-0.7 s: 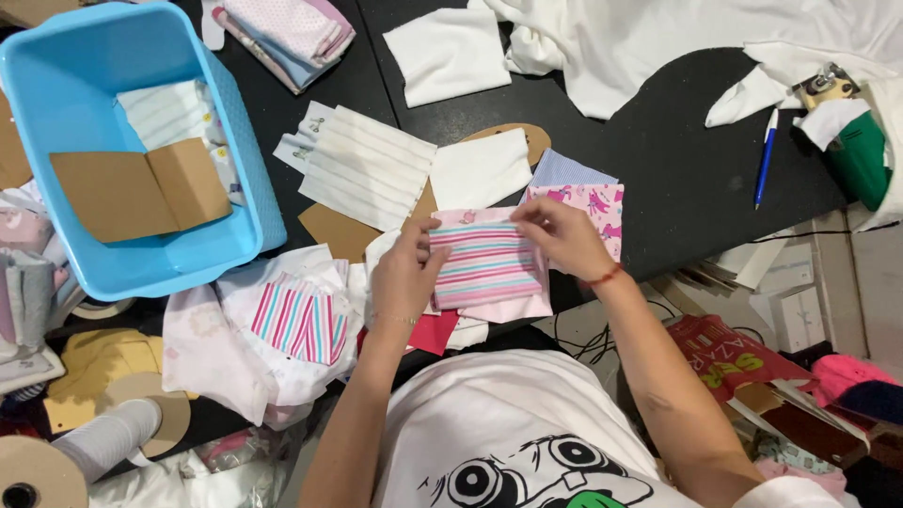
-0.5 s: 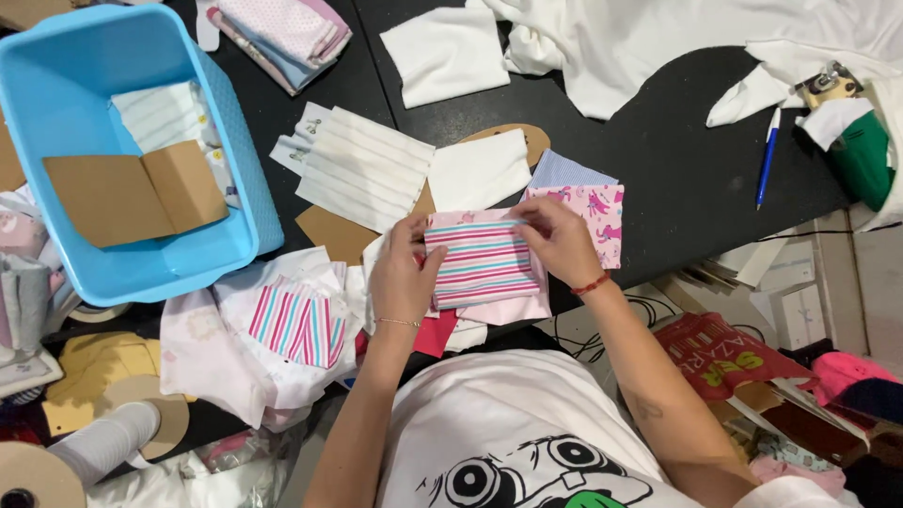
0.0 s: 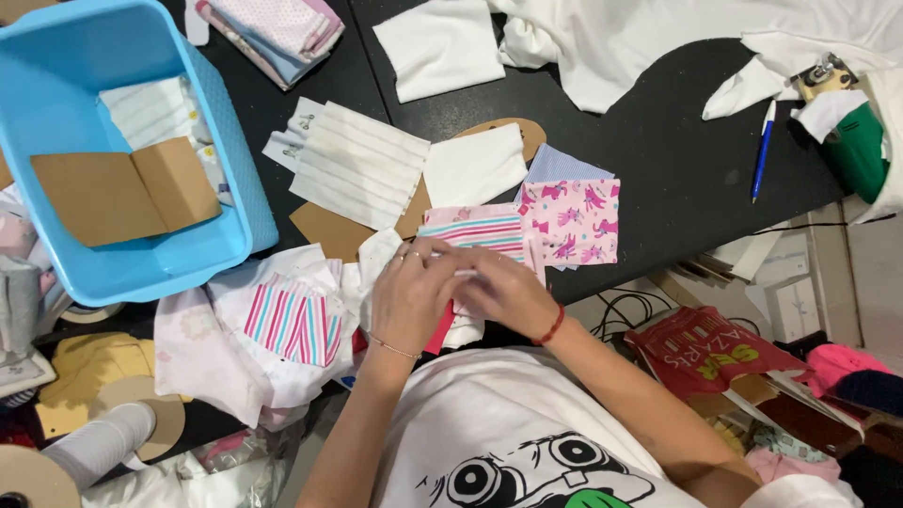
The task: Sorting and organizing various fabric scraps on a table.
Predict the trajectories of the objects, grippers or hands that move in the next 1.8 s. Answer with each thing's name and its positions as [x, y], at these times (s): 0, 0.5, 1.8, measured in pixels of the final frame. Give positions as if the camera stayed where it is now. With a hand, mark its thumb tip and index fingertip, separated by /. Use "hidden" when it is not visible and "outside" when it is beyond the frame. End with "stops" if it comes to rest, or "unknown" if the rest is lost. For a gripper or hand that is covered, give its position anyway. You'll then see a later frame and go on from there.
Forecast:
pink and teal striped fabric piece: [480, 243] [519, 254] [485, 229]
left hand: [463, 273]/[458, 270] [463, 317]/[453, 307] [485, 280]/[477, 261]
right hand: [459, 285]/[450, 261] [524, 295]/[498, 272] [495, 286]/[498, 233]

